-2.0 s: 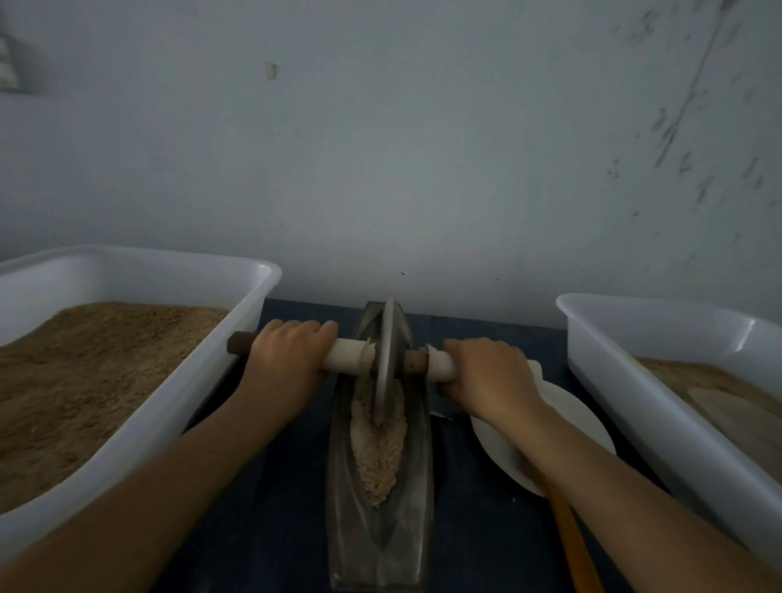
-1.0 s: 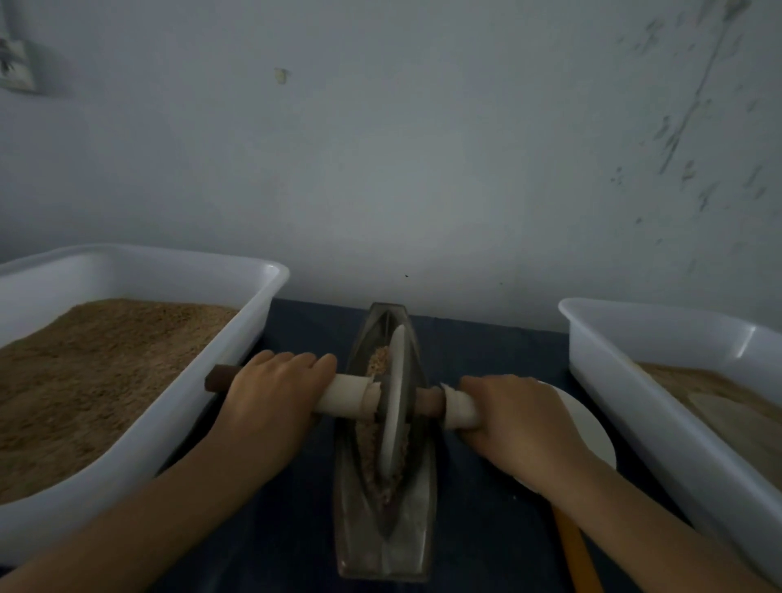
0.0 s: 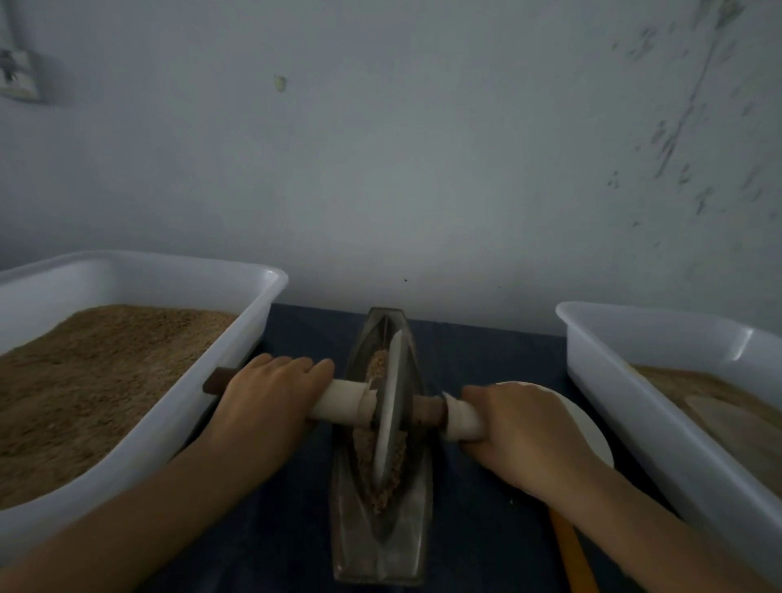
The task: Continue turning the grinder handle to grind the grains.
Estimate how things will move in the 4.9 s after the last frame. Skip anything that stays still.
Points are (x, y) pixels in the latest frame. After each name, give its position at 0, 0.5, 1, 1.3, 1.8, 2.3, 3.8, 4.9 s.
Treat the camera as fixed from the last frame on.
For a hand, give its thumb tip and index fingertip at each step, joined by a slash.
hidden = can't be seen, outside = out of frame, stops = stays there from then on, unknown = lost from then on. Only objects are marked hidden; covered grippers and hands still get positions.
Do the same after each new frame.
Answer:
metal grinding wheel with wooden axle handles: (391, 407) (387, 351) (390, 392) (388, 404) (389, 350) (391, 412) (389, 379) (392, 378)
left hand: (331, 410)/(340, 376) (337, 348)/(332, 334) (333, 394)/(337, 363) (330, 416)/(336, 380) (339, 344)/(337, 328) (337, 409)/(345, 372) (341, 371)/(340, 353) (340, 369)/(341, 350)
right hand: (451, 424)/(463, 424) (442, 359)/(447, 357) (441, 407)/(454, 402) (448, 416)/(470, 420) (440, 363)/(446, 357) (453, 426)/(465, 426) (432, 395)/(440, 388) (435, 393)/(444, 386)

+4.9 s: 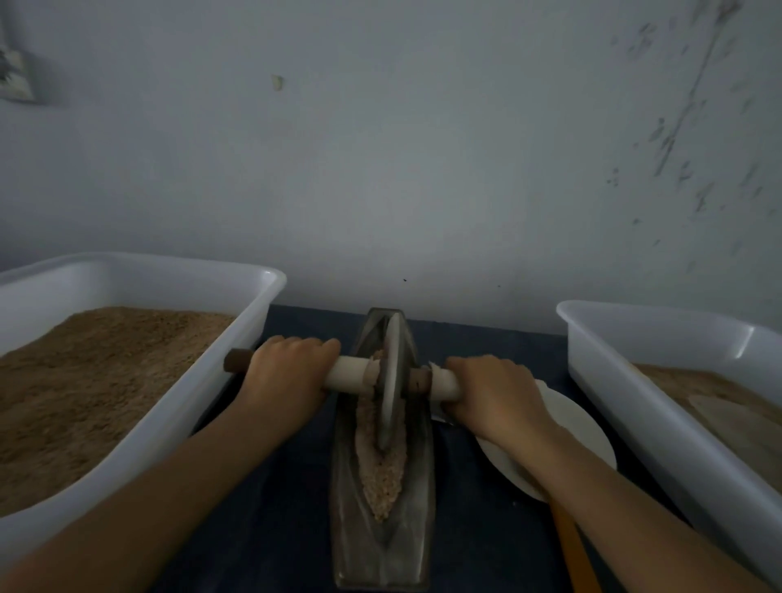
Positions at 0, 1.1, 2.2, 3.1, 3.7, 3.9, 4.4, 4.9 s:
metal grinding wheel with wooden axle handles: (392, 379) (394, 391) (390, 409) (392, 405) (391, 365) (390, 356) (392, 409) (389, 358)
left hand: (340, 370)/(341, 351) (338, 387)/(339, 363) (331, 428)/(337, 390) (330, 422)/(338, 381) (340, 358)/(337, 344) (341, 347)/(338, 334) (306, 460)/(319, 406) (339, 349)/(334, 334)
right hand: (436, 394)/(445, 387) (441, 403)/(454, 398) (449, 422)/(464, 420) (452, 422)/(468, 421) (441, 381)/(454, 372) (443, 371)/(452, 362) (459, 440)/(476, 432) (443, 371)/(458, 364)

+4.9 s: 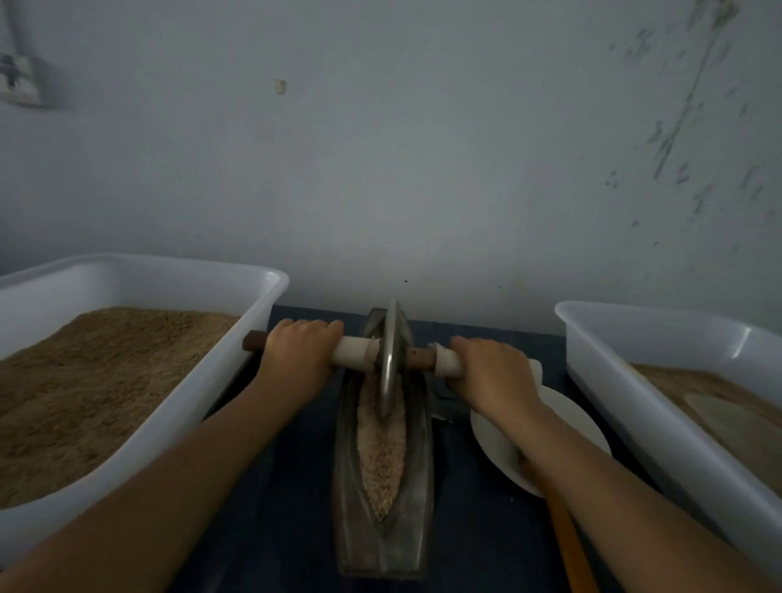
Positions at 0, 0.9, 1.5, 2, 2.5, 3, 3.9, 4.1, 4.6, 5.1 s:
metal grinding wheel with wooden axle handles: (390, 357) (393, 399) (384, 358) (389, 419) (389, 355) (393, 395) (390, 356) (392, 375) (388, 407) (388, 349)
left hand: (340, 348)/(336, 334) (341, 402)/(344, 372) (338, 356)/(332, 342) (329, 443)/(335, 399) (339, 349)/(333, 338) (339, 391)/(342, 367) (341, 350)/(335, 339) (341, 373)/(340, 351) (339, 404)/(338, 379) (342, 344)/(338, 332)
right hand: (443, 370)/(457, 364) (452, 413)/(469, 409) (444, 365)/(454, 360) (462, 443)/(479, 435) (445, 366)/(455, 361) (454, 411)/(472, 410) (447, 365)/(455, 361) (450, 390)/(460, 384) (461, 417)/(471, 417) (452, 356)/(458, 355)

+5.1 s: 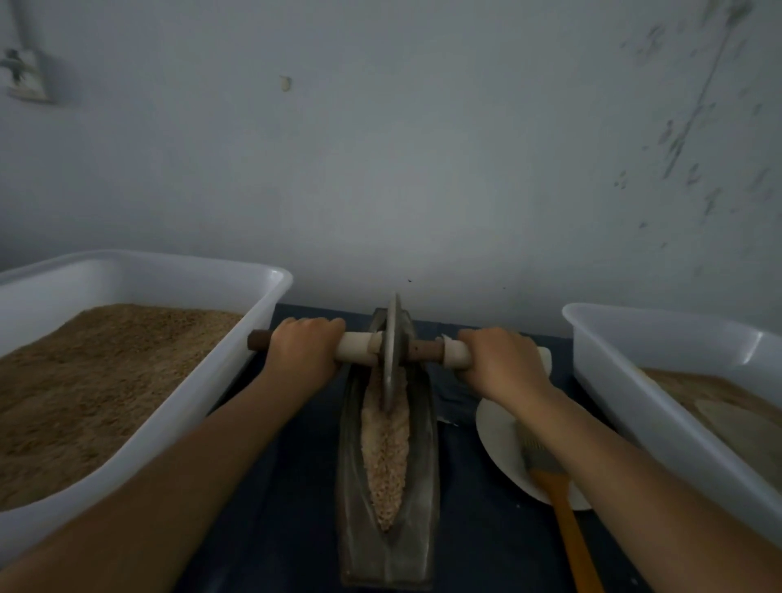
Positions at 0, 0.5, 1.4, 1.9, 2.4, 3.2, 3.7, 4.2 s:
metal grinding wheel with wooden axle handles: (392, 350) (397, 414) (398, 367) (400, 402) (395, 364) (400, 379) (400, 384) (399, 393)
left hand: (346, 344)/(342, 331) (345, 406)/(350, 377) (348, 356)/(347, 341) (346, 401)/(348, 377) (346, 356)/(343, 343) (348, 369)/(346, 353) (347, 376)/(349, 355) (347, 381)/(348, 365)
right hand: (457, 357)/(464, 357) (474, 434)/(487, 436) (455, 387)/(469, 383) (446, 419)/(453, 414) (442, 378)/(448, 371) (446, 396)/(454, 387) (449, 400)/(457, 395) (451, 410)/(463, 408)

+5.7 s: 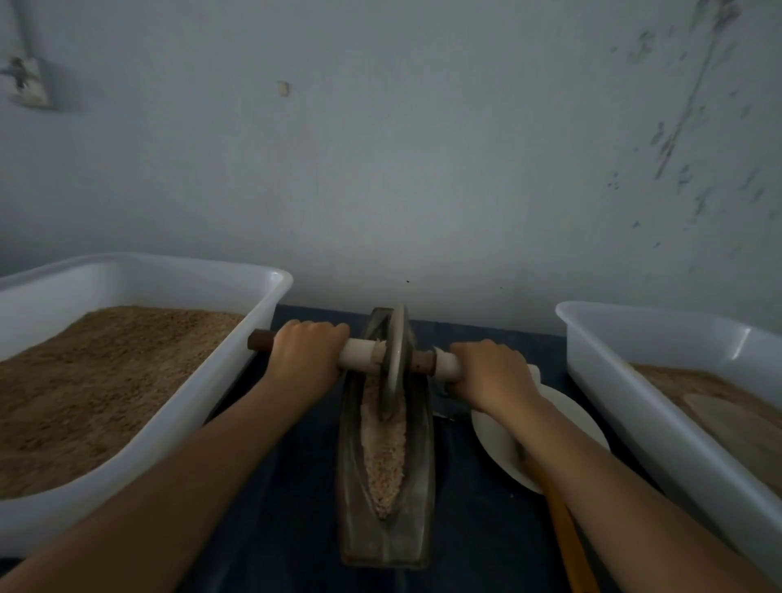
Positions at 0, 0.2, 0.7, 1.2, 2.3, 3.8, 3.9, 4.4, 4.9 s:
metal grinding wheel with wooden axle handles: (396, 359) (398, 379) (396, 398) (396, 357) (391, 351) (395, 394) (395, 406) (396, 357) (398, 400)
left hand: (347, 350)/(345, 339) (349, 373)/(350, 352) (347, 388)/(348, 369) (348, 348)/(344, 340) (343, 345)/(337, 335) (343, 388)/(346, 361) (342, 401)/(347, 368) (345, 349)/(344, 337) (341, 397)/(346, 369)
right hand: (442, 378)/(448, 366) (449, 395)/(457, 387) (456, 415)/(466, 416) (444, 375)/(452, 367) (446, 362)/(450, 358) (455, 409)/(472, 412) (459, 417)/(482, 425) (449, 380)/(456, 371) (458, 415)/(482, 422)

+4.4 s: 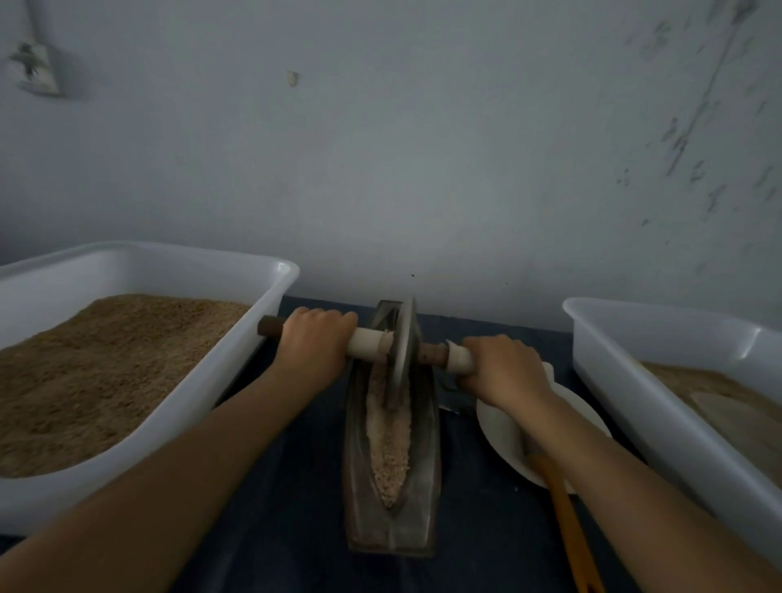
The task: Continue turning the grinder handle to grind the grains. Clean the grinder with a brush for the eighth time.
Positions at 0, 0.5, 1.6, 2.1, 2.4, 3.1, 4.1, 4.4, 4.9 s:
metal grinding wheel with wooden axle handles: (402, 350) (403, 392) (396, 349) (397, 349) (399, 349) (400, 349) (399, 364) (397, 390) (400, 387)
orange-handled brush: (556, 484) (556, 484) (556, 484) (562, 433) (488, 330) (425, 381) (499, 246) (423, 277) (415, 289)
left hand: (351, 340)/(350, 328) (347, 387)/(352, 359) (346, 345)/(343, 332) (350, 348)/(346, 332) (348, 346)/(344, 330) (346, 346)/(343, 330) (325, 400)/(334, 365) (314, 419)/(333, 376) (314, 418)/(331, 378)
right hand: (454, 374)/(461, 364) (464, 408)/(487, 415) (518, 406)/(487, 359) (561, 456)/(533, 447) (499, 259)/(494, 292) (424, 318)/(432, 347) (517, 221)/(502, 248) (424, 257)/(431, 279) (419, 265)/(424, 293)

